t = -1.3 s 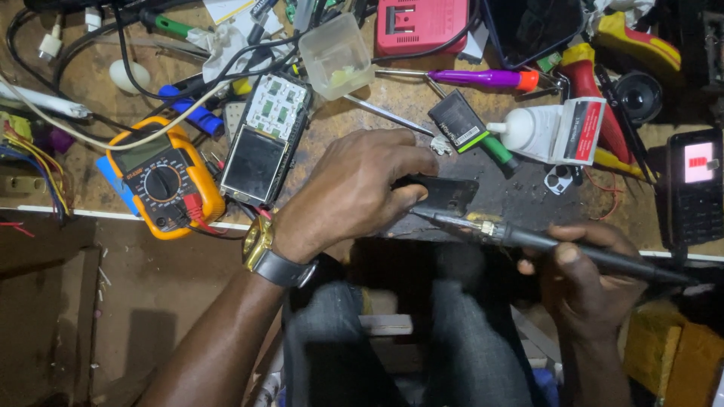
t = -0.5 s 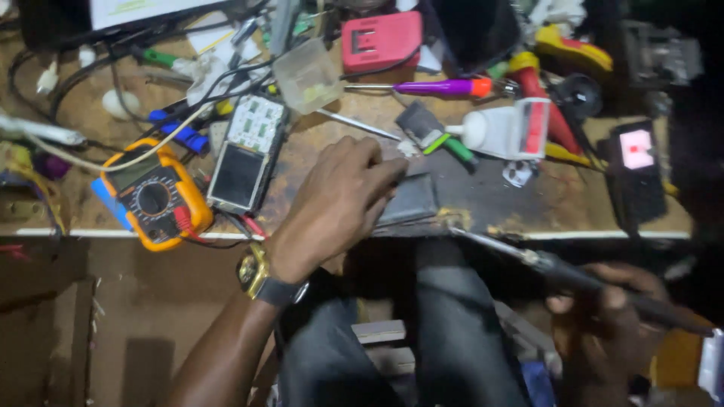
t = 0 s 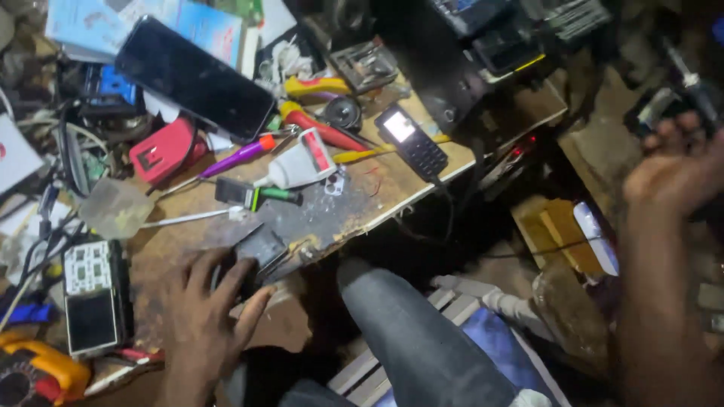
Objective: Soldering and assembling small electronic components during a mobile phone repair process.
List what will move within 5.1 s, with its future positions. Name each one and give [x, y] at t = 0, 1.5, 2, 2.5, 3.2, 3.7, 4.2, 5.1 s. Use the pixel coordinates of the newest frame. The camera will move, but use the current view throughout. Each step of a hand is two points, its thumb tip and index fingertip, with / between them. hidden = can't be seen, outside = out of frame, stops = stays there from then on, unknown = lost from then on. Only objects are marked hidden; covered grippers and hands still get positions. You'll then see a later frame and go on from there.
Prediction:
black phone back cover: [256, 252] [209, 280] stops
light blue phone booklet: [141, 28] [141, 28] [141, 28] [117, 35] outside outside outside outside
left hand: [269, 289]/[251, 261] [230, 310]/[204, 279] [214, 320]/[187, 287] [199, 323]/[180, 291] [198, 324]/[176, 291] [198, 325]/[174, 294] [199, 325]/[179, 293] [203, 324]/[182, 293]

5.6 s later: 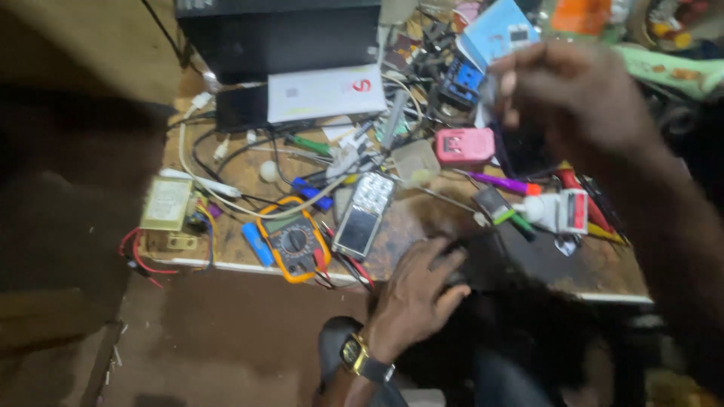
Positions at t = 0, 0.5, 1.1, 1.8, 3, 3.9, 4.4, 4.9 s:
small coil of solder wire: [489, 96] [471, 281] [471, 282] [471, 282] [470, 279] [478, 285] stops
left hand: [467, 287]/[462, 254] [483, 298]/[469, 262] [478, 292]/[469, 262] [472, 298]/[464, 266] [475, 291]/[466, 269] [479, 293]/[472, 294] [478, 293]/[469, 295] [480, 297]/[475, 297]
right hand: [504, 88]/[495, 83] [482, 281]/[481, 260] [484, 290]/[473, 285] [486, 287]/[479, 297] [482, 293]/[478, 287] [488, 308]/[489, 299] [483, 305]/[490, 293] [492, 282]/[481, 293]

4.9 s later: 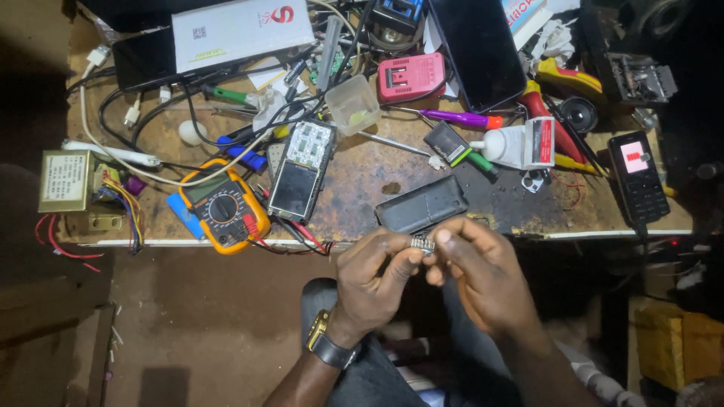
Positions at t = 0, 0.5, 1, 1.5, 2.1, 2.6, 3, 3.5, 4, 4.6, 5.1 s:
small coil of solder wire: [422, 244] [420, 239] [428, 252] [397, 223] [398, 223] [419, 234] stops
left hand: [417, 253]/[418, 252] [418, 248]/[417, 251] [424, 253]/[422, 258] [396, 223]/[395, 231] [397, 224]/[394, 233] [420, 239]/[413, 241] [418, 242]/[411, 244] [420, 243]/[414, 241] [421, 244]/[413, 245] [411, 239]/[412, 244] [410, 243]/[409, 244]
right hand: [442, 233]/[432, 246] [429, 258]/[436, 255] [447, 248]/[442, 256] [441, 193]/[445, 190] [437, 196]/[441, 191] [434, 218]/[427, 211] [442, 214]/[428, 202] [447, 208]/[446, 204] [439, 213]/[437, 209] [446, 241]/[442, 228] [425, 253]/[435, 241]

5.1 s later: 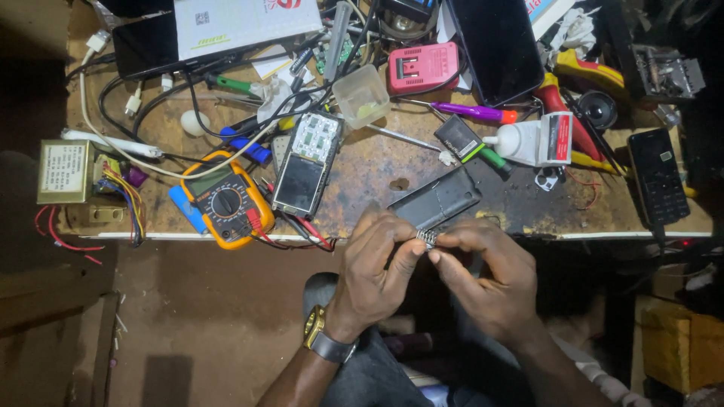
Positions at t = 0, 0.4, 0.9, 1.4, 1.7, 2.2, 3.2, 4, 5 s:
right hand: [433, 253]/[444, 241] [433, 252]/[442, 243] [431, 255]/[436, 254] [439, 251]/[437, 255] [445, 249]/[437, 243] [439, 240]/[435, 257] [432, 265]/[435, 253] [446, 237]/[436, 252] [443, 246]/[440, 254]

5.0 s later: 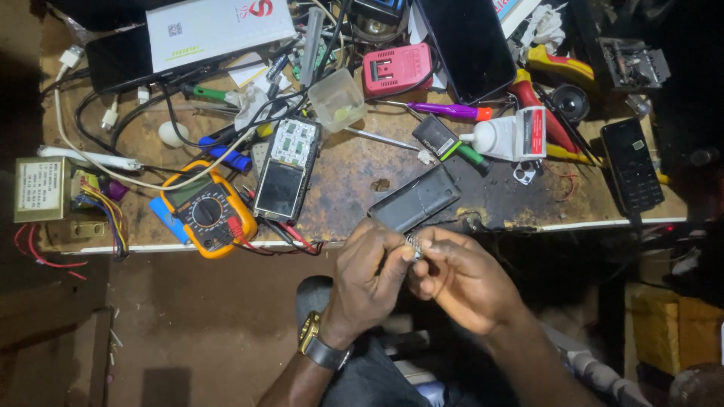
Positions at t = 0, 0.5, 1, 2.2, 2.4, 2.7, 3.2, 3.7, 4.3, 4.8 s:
small coil of solder wire: [413, 245] [409, 241] [391, 233] [385, 229] [385, 227] [389, 230] [403, 237] [411, 246] [407, 241] [404, 239]
left hand: [406, 250]/[404, 255] [405, 246]/[396, 252] [387, 232]/[385, 243] [382, 228]/[378, 242] [381, 232]/[379, 238] [382, 235]/[384, 239] [396, 235]/[400, 244] [405, 247]/[409, 256] [398, 245]/[397, 251] [395, 242]/[397, 252]
right hand: [423, 245]/[421, 254] [418, 253]/[419, 249] [454, 217]/[461, 214] [430, 200]/[429, 195] [439, 199]/[434, 186] [441, 227]/[438, 218] [419, 249]/[417, 233] [423, 243]/[415, 252] [417, 252]/[416, 242] [413, 261]/[418, 253]

